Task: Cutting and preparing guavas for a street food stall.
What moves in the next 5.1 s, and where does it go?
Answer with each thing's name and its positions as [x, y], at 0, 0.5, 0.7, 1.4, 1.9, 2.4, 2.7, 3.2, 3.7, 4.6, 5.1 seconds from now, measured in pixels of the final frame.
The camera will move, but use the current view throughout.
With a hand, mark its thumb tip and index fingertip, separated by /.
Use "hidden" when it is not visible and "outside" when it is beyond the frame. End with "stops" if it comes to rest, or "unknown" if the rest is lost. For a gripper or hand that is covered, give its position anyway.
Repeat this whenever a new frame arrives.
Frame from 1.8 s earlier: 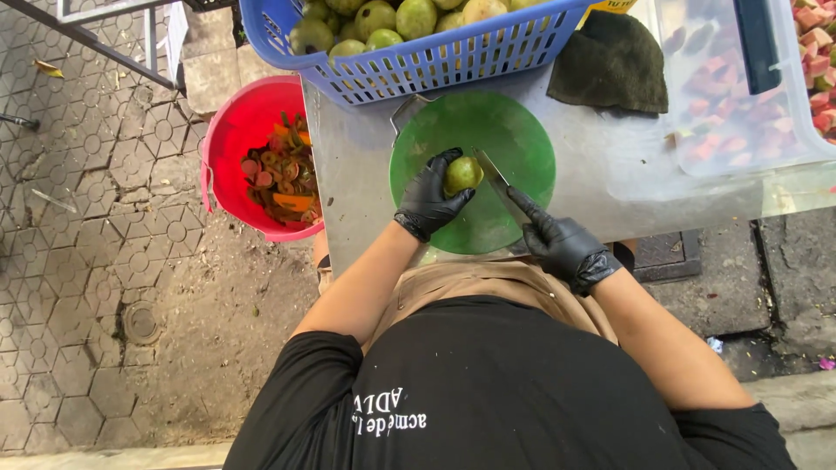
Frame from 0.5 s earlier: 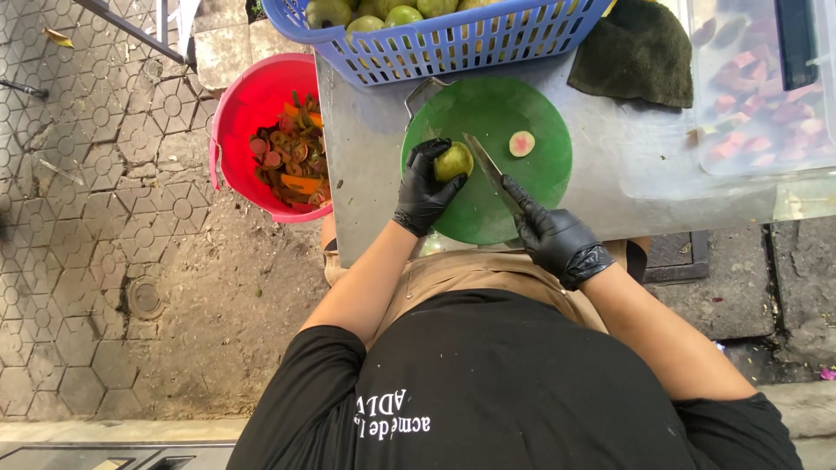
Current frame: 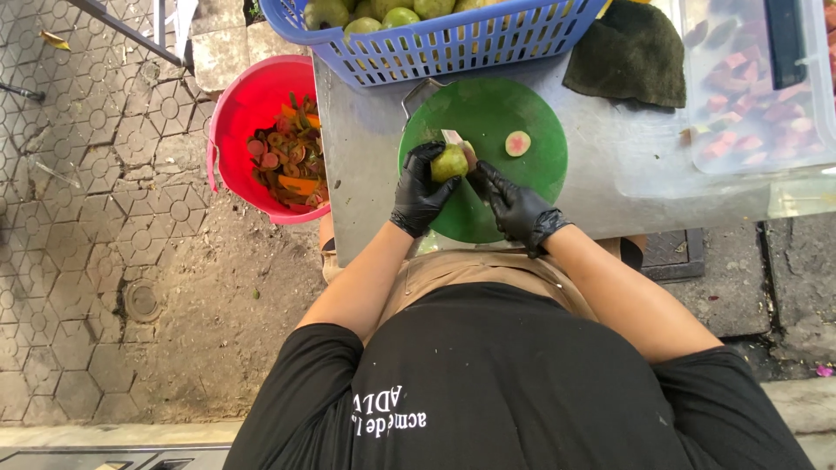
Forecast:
kitchen knife: [466, 159] [494, 157] [527, 164] [581, 199] [548, 189] [516, 170] [512, 163] [498, 151] [498, 162] stops
green guava: [449, 162] [440, 144] [452, 152] [443, 153] [443, 153] [468, 150] [467, 149] [460, 146] [461, 144] [456, 161] [458, 160]
green guava end cap: hidden [490, 149] [505, 152] [526, 137] hidden hidden hidden hidden hidden hidden hidden
left hand: [457, 181]/[442, 149] [443, 154]/[433, 122] [476, 161]/[475, 120] [524, 151]/[533, 129] [347, 136]/[305, 89] [483, 166]/[466, 134] [483, 165]/[464, 140] [478, 165]/[457, 137] [473, 167]/[459, 147] [477, 177]/[454, 138] [473, 179]/[454, 150]
right hand: [488, 198]/[480, 162] [521, 209]/[504, 168] [543, 219]/[523, 176] [614, 251]/[586, 219] [579, 241]/[574, 191] [543, 202]/[540, 150] [534, 191]/[546, 181] [517, 176]/[523, 170] [517, 187]/[527, 176] [525, 186]/[533, 179] [516, 190]/[525, 182]

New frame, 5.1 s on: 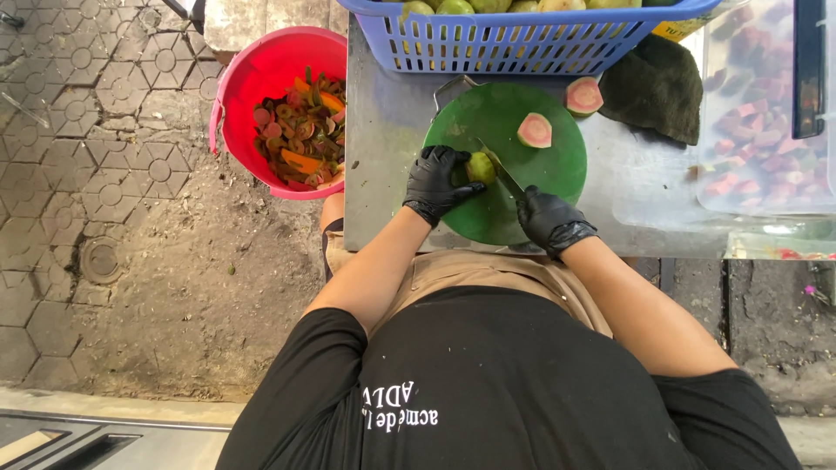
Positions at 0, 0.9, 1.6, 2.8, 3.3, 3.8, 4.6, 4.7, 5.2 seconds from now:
kitchen knife: [504, 175] [511, 175] [512, 179] [504, 165] [601, 182] [624, 206] [523, 183] [517, 182] [506, 164]
green guava: [481, 167] [488, 163] [491, 166] [490, 173] [577, 113] hidden hidden hidden hidden
thick pink guava slice: [534, 131] [534, 131] [534, 131] [534, 131] [534, 131] [534, 131] [493, 160] [490, 165] [487, 164]
left hand: [480, 188]/[465, 157] [480, 181]/[467, 149] [489, 188]/[477, 147] [492, 198]/[476, 152] [555, 123]/[556, 100] unknown
right hand: [519, 205]/[527, 199] [522, 203]/[530, 201] [534, 227]/[524, 177] [523, 221]/[515, 177] [587, 249]/[613, 199] [613, 261]/[637, 217] [543, 237]/[543, 189] [536, 228]/[532, 182] [536, 209]/[519, 164]

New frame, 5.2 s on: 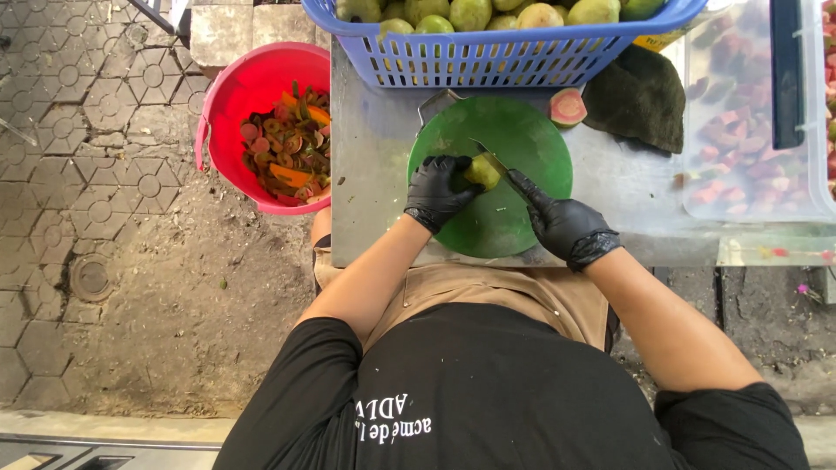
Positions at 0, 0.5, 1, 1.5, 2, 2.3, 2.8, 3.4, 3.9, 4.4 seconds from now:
kitchen knife: [500, 171] [489, 170] [487, 175] [521, 174] [514, 182] [509, 171] [494, 173] [522, 193] [511, 202] outside
left hand: [479, 189]/[467, 159] [477, 189]/[465, 161] [475, 186]/[462, 166] [476, 186]/[495, 155] [488, 193]/[482, 165] [487, 193]/[480, 167] [486, 188]/[476, 169] [507, 189]/[506, 156] [505, 179]/[506, 145] outside
right hand: [532, 214]/[513, 171] [518, 211]/[500, 170] [519, 212]/[500, 174] [538, 221]/[538, 174] [534, 228]/[523, 184] [527, 222]/[517, 180] [514, 213]/[503, 172] [536, 229]/[536, 194] [525, 225]/[521, 188] outside

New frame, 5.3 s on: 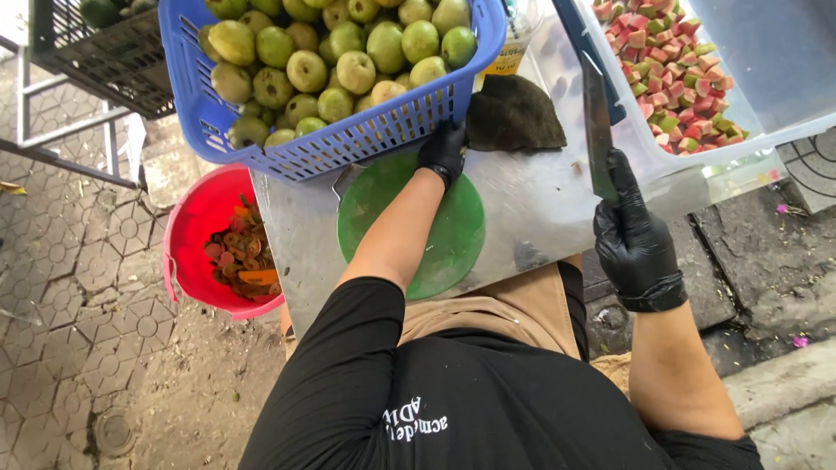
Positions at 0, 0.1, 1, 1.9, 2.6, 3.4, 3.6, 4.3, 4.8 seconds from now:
kitchen knife: [597, 128] [589, 135] [409, 240] [413, 216] [426, 230] [424, 230] [421, 231] [442, 234] [446, 251]
pink guava half: hidden hidden [393, 240] [395, 233] [410, 235] [411, 238] [410, 239] [405, 236] [417, 218]
left hand: [460, 126]/[462, 133] [466, 133]/[463, 133] [407, 257]/[381, 233] [394, 248]/[383, 200] [421, 253]/[395, 220] [418, 259]/[397, 235] [415, 259]/[395, 235] [431, 259]/[394, 209] [430, 226]/[419, 197]
right hand: [608, 211]/[624, 158] [601, 219]/[612, 163] [450, 277]/[427, 244] [448, 262]/[426, 223] [462, 270]/[442, 235] [456, 280]/[439, 237] [453, 283]/[435, 240] [464, 270]/[456, 233] [459, 259]/[446, 232]

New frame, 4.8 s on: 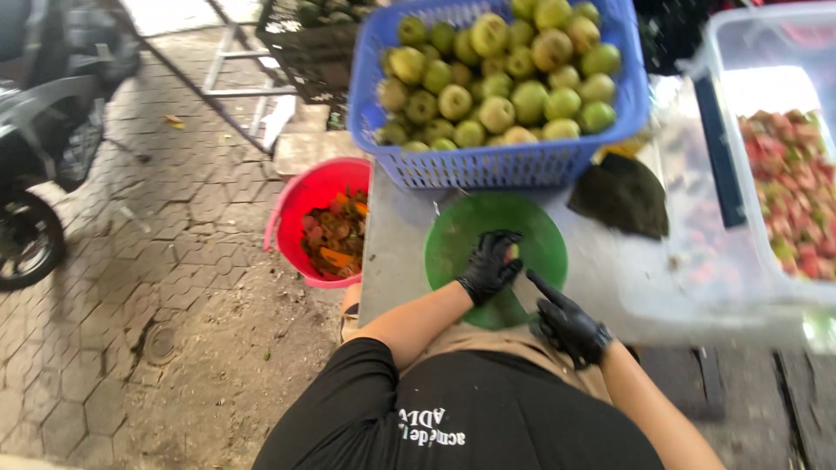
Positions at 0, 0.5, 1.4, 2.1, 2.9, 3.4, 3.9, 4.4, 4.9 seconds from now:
kitchen knife: [526, 292] [821, 254] [623, 249] [506, 257] [498, 260] [504, 254] [494, 249] [505, 254] [568, 262]
yellow-green guava: [496, 115] [496, 115] [500, 128] [477, 240] [458, 243] [463, 231] [463, 232] [447, 234] [467, 235]
green guava end cap: hidden hidden hidden hidden hidden hidden hidden [490, 244] [525, 223]
left hand: [517, 265]/[517, 236] outside [491, 135]/[493, 111] [484, 255]/[481, 226] [474, 267]/[470, 226] [476, 258]/[465, 225] [477, 261]/[466, 230] [464, 261]/[461, 226] [536, 233]/[528, 209]
right hand: [538, 302]/[531, 276] [828, 288]/[804, 306] [617, 318]/[642, 267] [519, 298]/[515, 258] [510, 299]/[505, 258] [518, 298]/[516, 258] [509, 292]/[505, 250] [523, 303]/[503, 262] [594, 319]/[569, 280]

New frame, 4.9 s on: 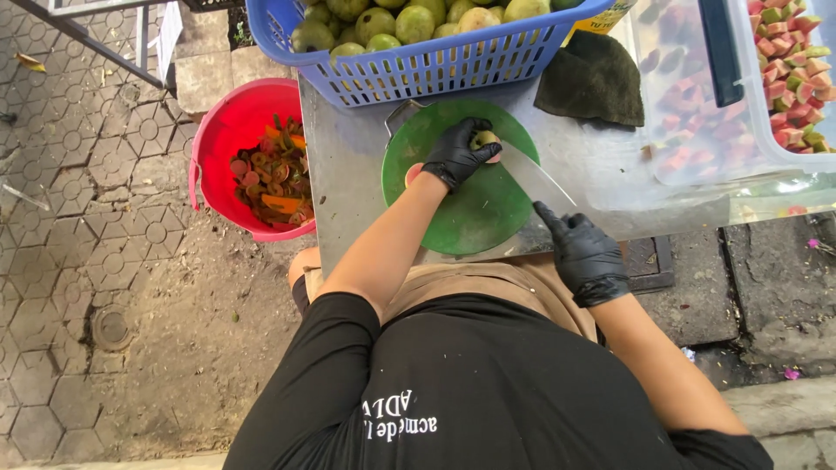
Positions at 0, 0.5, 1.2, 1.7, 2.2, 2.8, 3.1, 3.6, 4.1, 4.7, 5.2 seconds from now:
kitchen knife: [536, 180] [558, 182] [486, 165] [502, 161] [451, 176] [394, 186] [352, 169] [187, 63] [252, 239] [250, 220] [224, 55]
yellow-green guava: [414, 175] [414, 175] [414, 176] [432, 174] [414, 178] [405, 169] [342, 172] [194, 258] [179, 251] [207, 244] [147, 288]
round guava end slice: [494, 155] [482, 149] [364, 175] [273, 196] [273, 196] [273, 196] [273, 196] hidden hidden hidden hidden
left hand: [498, 150]/[486, 123] [483, 167]/[489, 142] [436, 184]/[426, 157] [462, 188]/[445, 145] [407, 160]/[449, 159] [412, 173]/[447, 165] [371, 174]/[404, 160] [251, 228]/[275, 197] [263, 224]/[288, 193] [281, 220]/[304, 190] [236, 246]/[258, 208]
right hand: [566, 237]/[538, 201] [575, 243]/[562, 206] [511, 225]/[507, 181] [520, 228]/[525, 176] [497, 248]/[487, 199] [448, 236]/[443, 166] [418, 210]/[401, 156] [223, 117]/[195, 38] [329, 254]/[281, 207] [335, 242]/[290, 191] [251, 137]/[231, 106]

